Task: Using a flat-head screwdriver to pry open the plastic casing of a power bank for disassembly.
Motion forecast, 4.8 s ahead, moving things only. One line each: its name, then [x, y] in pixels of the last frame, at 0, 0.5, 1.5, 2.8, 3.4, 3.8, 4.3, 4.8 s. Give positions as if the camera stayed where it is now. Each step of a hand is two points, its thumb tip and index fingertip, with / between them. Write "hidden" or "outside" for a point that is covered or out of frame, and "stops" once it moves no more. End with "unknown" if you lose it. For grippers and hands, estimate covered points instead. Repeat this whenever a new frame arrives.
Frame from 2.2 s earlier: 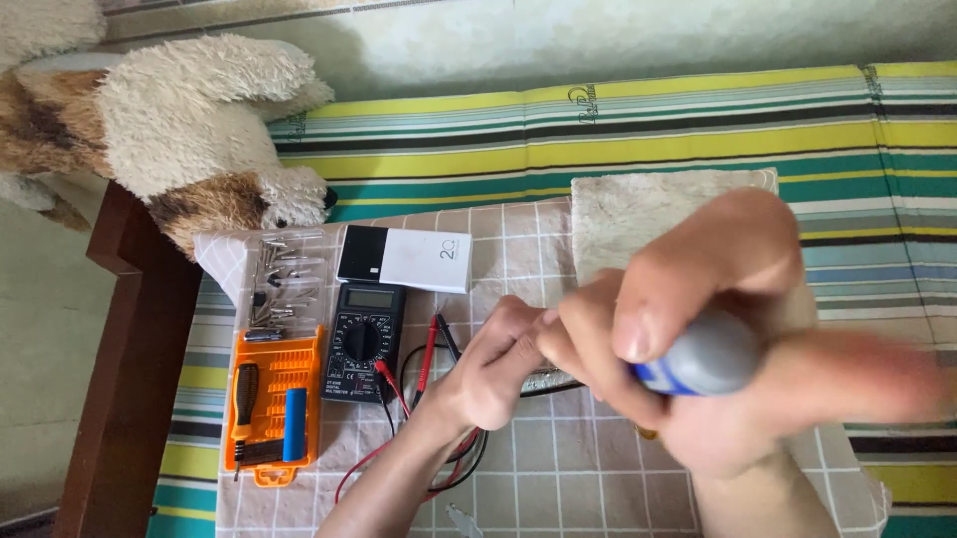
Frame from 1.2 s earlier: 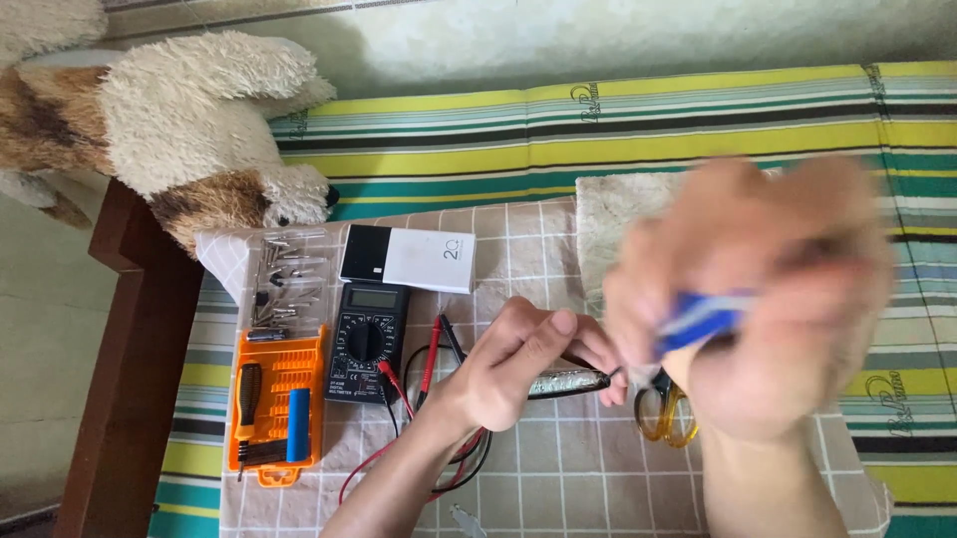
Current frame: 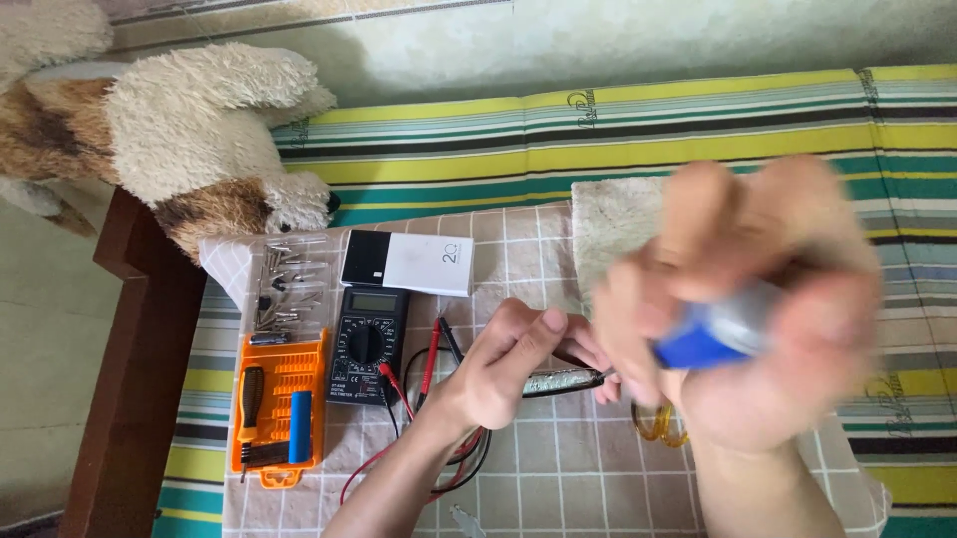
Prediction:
blue and gray flat-head screwdriver: [688, 341] [720, 348] [718, 356] [688, 330] [705, 329] [693, 331] [742, 350] [714, 365]
left hand: [563, 314]/[610, 378] [550, 296]/[597, 367] [562, 312]/[612, 370] stops

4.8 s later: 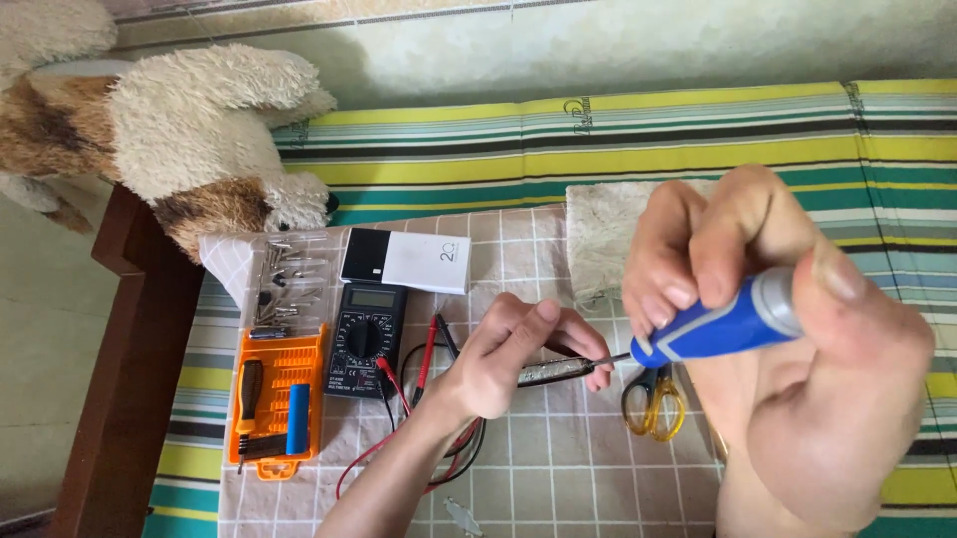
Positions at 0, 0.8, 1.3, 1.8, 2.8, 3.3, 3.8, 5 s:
blue and gray flat-head screwdriver: [691, 333] [700, 302] [654, 326] [677, 320] [635, 321] [668, 307] [864, 306] [755, 258]
dark power bank with exposed silver end: [549, 369] [537, 355] [549, 371] [550, 370] [553, 368] [548, 362] [603, 378] [563, 343]
left hand: [557, 304]/[607, 361] [541, 294]/[592, 347] [556, 310]/[604, 368] [561, 309]/[608, 368] [559, 309]/[606, 366] [552, 300]/[609, 354] [582, 332]/[624, 315] [508, 270]/[571, 285]
right hand: [811, 277]/[715, 301] [921, 253]/[668, 291] [781, 246]/[681, 336] [765, 264]/[685, 290] [659, 301]/[635, 252] [756, 298]/[717, 316] [934, 256]/[896, 292] [822, 216]/[812, 268]

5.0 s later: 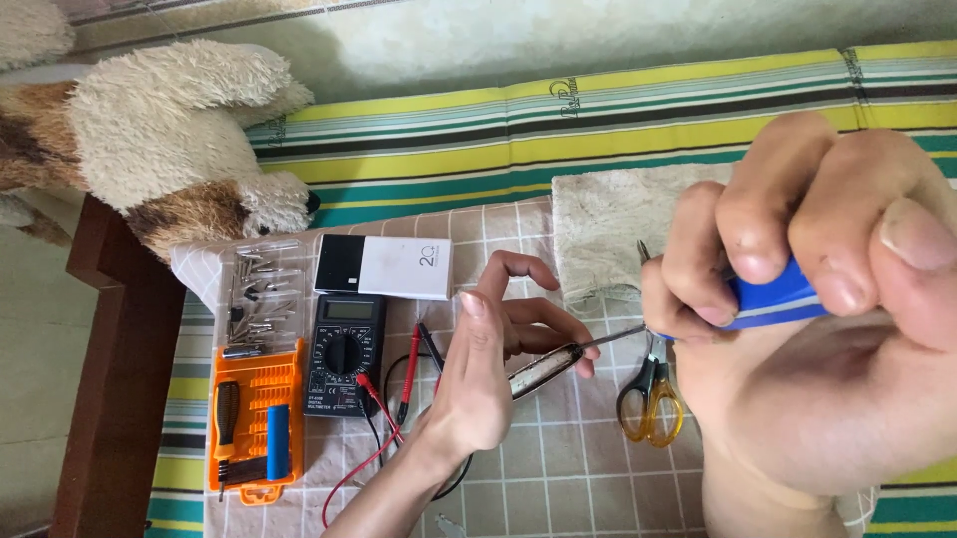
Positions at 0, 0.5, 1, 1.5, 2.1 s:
blue and gray flat-head screwdriver: [755, 302] [751, 307] [721, 319] [666, 323] [614, 328]
left hand: [472, 295]/[551, 298] [479, 295]/[557, 302] [487, 297]/[560, 310] [507, 330]/[597, 353] [561, 347]/[580, 367]
right hand: [845, 259]/[829, 311] [851, 263]/[817, 323] [850, 256]/[783, 328] [798, 292]/[694, 249] [682, 313]/[590, 308]

